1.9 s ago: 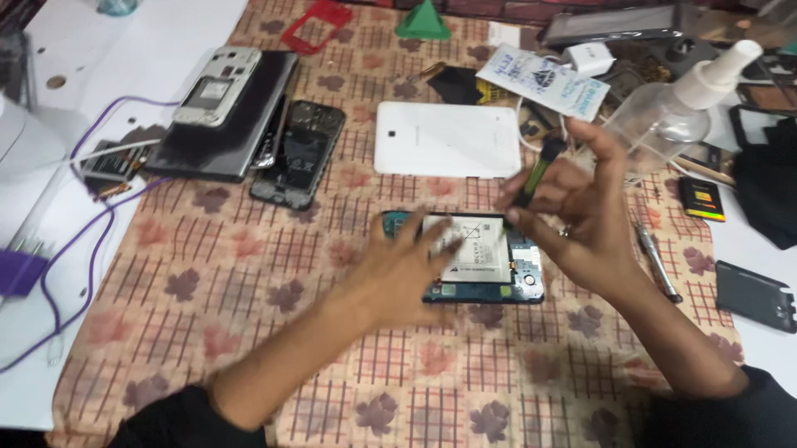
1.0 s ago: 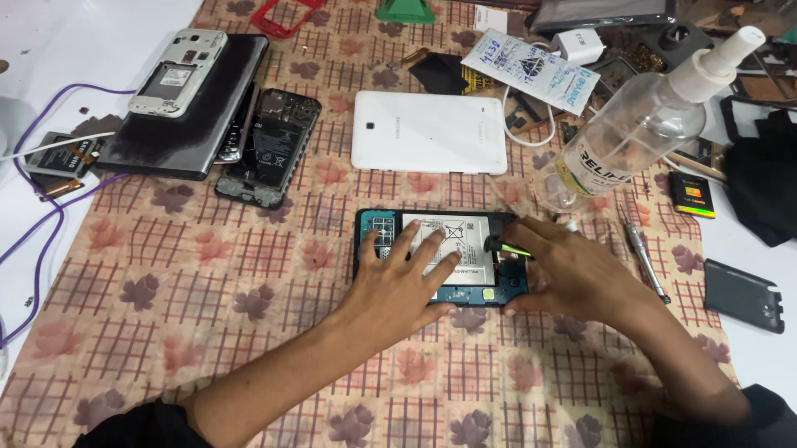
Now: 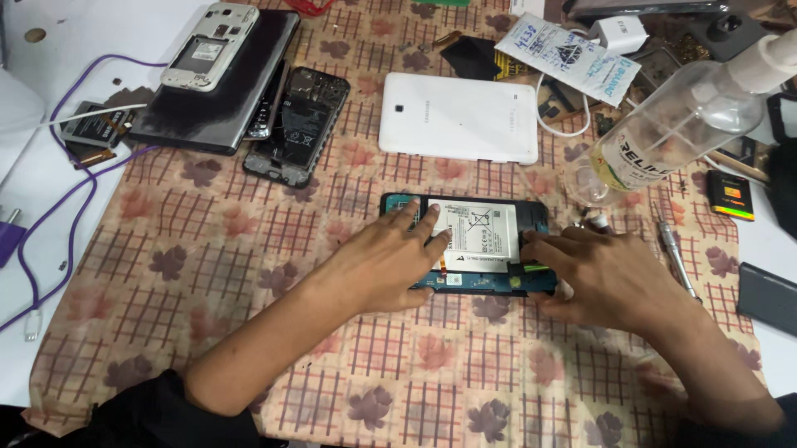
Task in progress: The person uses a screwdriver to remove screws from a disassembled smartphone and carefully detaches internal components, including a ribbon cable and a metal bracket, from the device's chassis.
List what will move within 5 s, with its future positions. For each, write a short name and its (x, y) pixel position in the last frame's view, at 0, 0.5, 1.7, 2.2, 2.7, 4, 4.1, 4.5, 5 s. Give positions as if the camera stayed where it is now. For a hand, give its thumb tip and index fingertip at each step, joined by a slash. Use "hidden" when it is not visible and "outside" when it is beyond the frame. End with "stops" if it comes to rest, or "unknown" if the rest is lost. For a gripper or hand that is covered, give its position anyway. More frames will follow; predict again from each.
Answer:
green and black screwdriver: (533, 268) (530, 269) (530, 272) (532, 272) (532, 273) (527, 277) (527, 277) (522, 281) (529, 282)
left hand: (418, 289)/(438, 230) (385, 288)/(427, 229) (405, 243)/(405, 239) (402, 242)/(403, 245) (393, 277)/(426, 231) (387, 311)/(419, 200) (386, 313)/(425, 199) (386, 289)/(428, 208) (375, 289)/(422, 220)
right hand: (531, 302)/(520, 241) (534, 296)/(520, 255) (535, 303)/(522, 258) (540, 306)/(529, 261) (540, 306)/(521, 255) (535, 303)/(522, 263) (536, 302)/(520, 265) (531, 303)/(516, 267) (529, 305)/(522, 272)

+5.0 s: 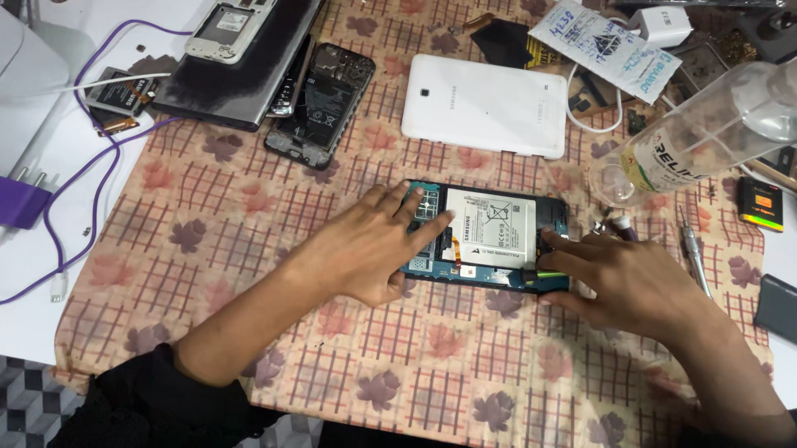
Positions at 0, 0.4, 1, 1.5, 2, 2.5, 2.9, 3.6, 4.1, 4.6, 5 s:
opened tablet with white battery: (483, 235) (481, 236) (482, 231) (479, 233) (497, 271) (508, 285) (517, 284) stops
green and black screwdriver: (548, 275) (547, 274) (545, 275) (550, 276) (583, 282) (600, 226) (476, 245) (469, 262) (466, 275) (463, 276) (457, 280)
left hand: (390, 271)/(443, 205) (394, 265)/(437, 222) (406, 241)/(420, 228) (399, 275)/(428, 167) (400, 308)/(452, 214) (410, 286)/(435, 265) (419, 286)/(407, 267) (414, 280)/(404, 258) (424, 275)/(402, 266) stops
right hand: (546, 298)/(542, 264) (549, 297)/(546, 258) (549, 298)/(541, 265) (547, 298)/(541, 267) (600, 307)/(578, 272) (574, 248)/(635, 164) (448, 270)/(492, 216) (444, 284)/(483, 252) (454, 288)/(470, 273) (451, 293)/(469, 275) (445, 295)/(460, 280)

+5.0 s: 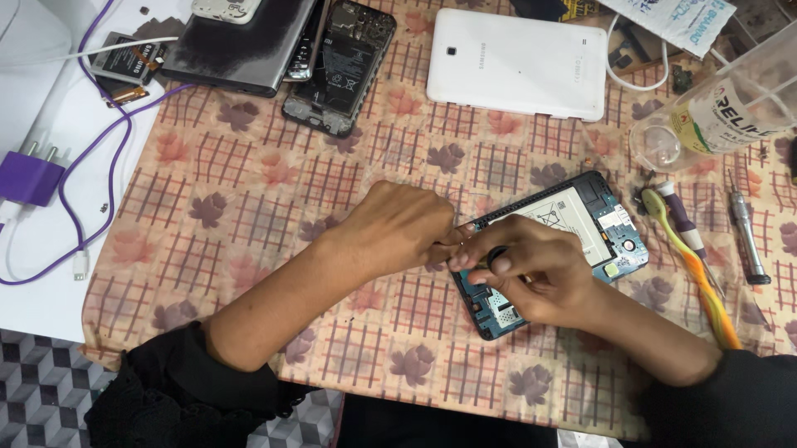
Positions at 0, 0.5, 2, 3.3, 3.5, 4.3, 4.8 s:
green and black screwdriver: (493, 259) (492, 257) (486, 257) (497, 250) (500, 245) (559, 187) (540, 187)
left hand: (451, 256)/(427, 239) (442, 254)/(432, 247) (442, 253)/(451, 245) (446, 241)/(456, 233) (451, 251)/(461, 241) (447, 246)/(449, 245) (446, 234)/(451, 233)
right hand: (478, 273)/(499, 260) (501, 260)/(497, 253) (491, 270)/(501, 252) (515, 265)/(531, 244) (476, 267)/(517, 220) (532, 203)/(604, 156) (527, 192)/(575, 153)

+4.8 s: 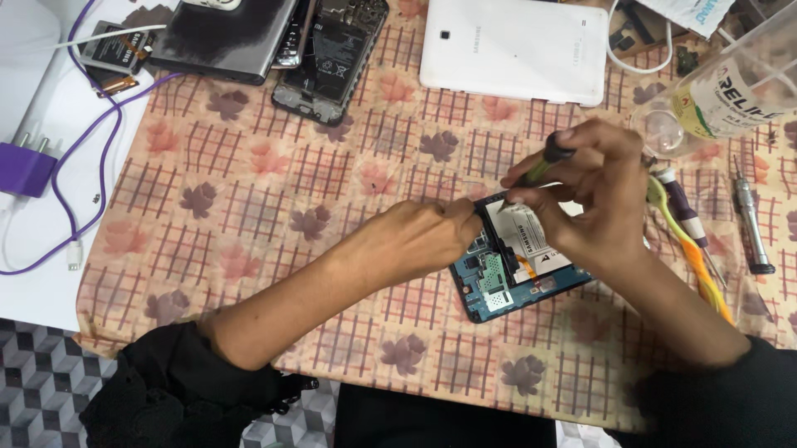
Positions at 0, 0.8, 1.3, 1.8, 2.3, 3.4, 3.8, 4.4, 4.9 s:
green and black screwdriver: (533, 173) (509, 233) (508, 228) (483, 225) (657, 191) (691, 225) stops
silver screwdriver: (751, 224) (751, 224) (751, 224) (751, 224) hidden (775, 219) (672, 245) (503, 215) (490, 234)
left hand: (441, 222)/(446, 221) (448, 242)/(461, 217) (442, 244)/(460, 214) (444, 239)/(449, 218) (440, 239)/(454, 219) (443, 244)/(455, 220) (444, 246)/(458, 218) (446, 247)/(456, 217) (443, 243)/(462, 211)
right hand: (519, 177)/(564, 136) (491, 248)/(545, 223) (494, 244)/(543, 220) (474, 247)/(495, 208) (631, 204)/(688, 170) (775, 211)/outside (648, 246)/(644, 217) (489, 233)/(528, 182) (488, 240)/(499, 231)

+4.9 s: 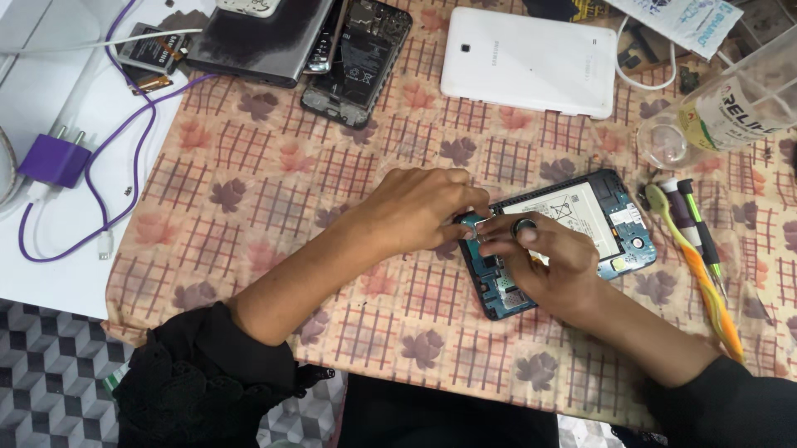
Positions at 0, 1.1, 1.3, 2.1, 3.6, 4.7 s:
silver screwdriver: (511, 233) (494, 214) (500, 201) (492, 204) (507, 210) (505, 211)
left hand: (461, 242)/(480, 211) (455, 244)/(470, 221) (458, 247)/(466, 218) (470, 242)/(459, 223) (460, 244)/(472, 218) (462, 244)/(474, 216)
right hand: (506, 239)/(524, 228) (483, 247)/(508, 201) (488, 230)/(516, 178) (482, 230)/(499, 180) (502, 233)/(529, 191) (484, 240)/(514, 200)

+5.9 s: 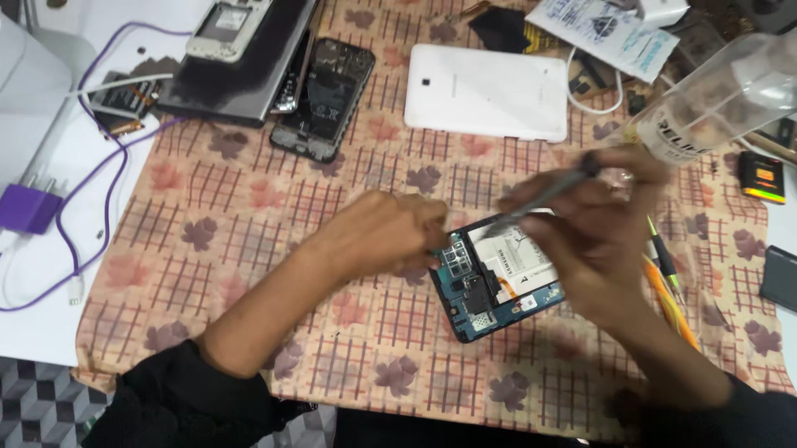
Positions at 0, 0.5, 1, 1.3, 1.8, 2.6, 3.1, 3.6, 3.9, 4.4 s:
opened tablet with white battery: (517, 264) (523, 256) stops
silver screwdriver: (542, 198) outside outside outside outside (789, 206) (783, 206) (778, 210) (783, 206) (496, 225)
left hand: (430, 264)/(430, 247) (426, 253)/(426, 249) (425, 246)/(428, 234) (428, 251)/(431, 238) (426, 262)/(438, 235) (435, 250)/(438, 241) (432, 242)/(444, 235) (425, 235)/(438, 234) (409, 229)/(439, 227) (430, 251)/(441, 228)
right hand: (522, 213)/(594, 150) outside outside (795, 213)/outside (786, 209)/outside (780, 210)/outside (779, 211)/outside (779, 218)/outside (769, 217)/outside (492, 247)/(523, 210)

